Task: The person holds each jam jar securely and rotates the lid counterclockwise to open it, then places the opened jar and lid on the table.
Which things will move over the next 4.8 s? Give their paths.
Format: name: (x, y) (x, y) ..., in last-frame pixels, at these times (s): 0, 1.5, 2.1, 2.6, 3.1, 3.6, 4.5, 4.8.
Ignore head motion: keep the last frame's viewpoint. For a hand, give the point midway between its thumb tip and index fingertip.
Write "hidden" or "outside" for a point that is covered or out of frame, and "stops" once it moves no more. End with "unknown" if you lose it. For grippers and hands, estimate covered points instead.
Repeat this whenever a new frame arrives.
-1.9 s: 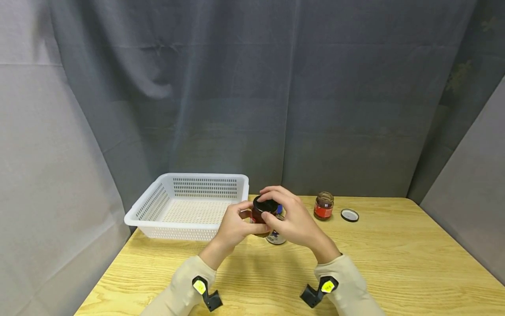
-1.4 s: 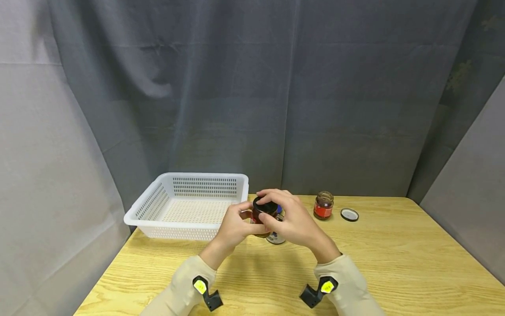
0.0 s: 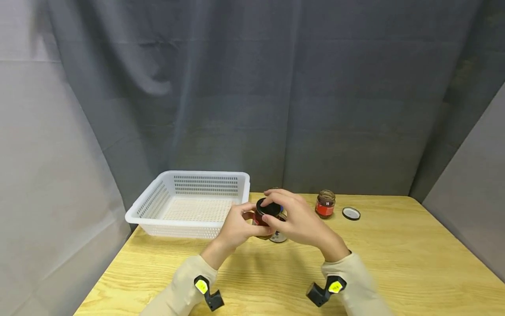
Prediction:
glass jar of reddish-brown jam: (266, 221) (266, 220) (265, 218) (265, 216) (266, 215) (267, 217) (272, 222) (277, 223)
black jar lid with white inside: (269, 206) (270, 205) (273, 201) (277, 197) (282, 198) (286, 200) (296, 209) (302, 211)
left hand: (278, 217) (279, 216) (277, 215) (277, 214) (277, 214) (278, 215) (285, 219) (290, 221)
right hand: (269, 211) (270, 203) (273, 200) (282, 196) (288, 195) (293, 198) (308, 212) (313, 215)

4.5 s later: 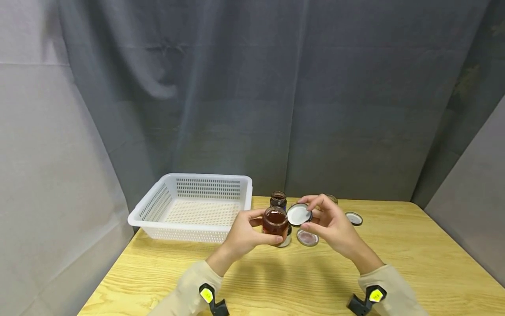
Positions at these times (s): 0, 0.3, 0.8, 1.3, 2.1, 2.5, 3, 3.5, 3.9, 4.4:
glass jar of reddish-brown jam: (275, 226) (280, 228) (296, 232) (312, 232) (327, 231) (333, 234) (338, 236) stops
black jar lid with white inside: (299, 214) (304, 216) (321, 220) (336, 223) (350, 221) (355, 223) (361, 226) (370, 231) (368, 235) (364, 236)
left hand: (288, 224) (293, 226) (309, 232) (326, 231) (339, 230) (343, 231) (349, 235) (350, 232) stops
right hand: (310, 217) (316, 220) (331, 228) (344, 228) (352, 220) (356, 222) (362, 225) (369, 230) (367, 233) (364, 231)

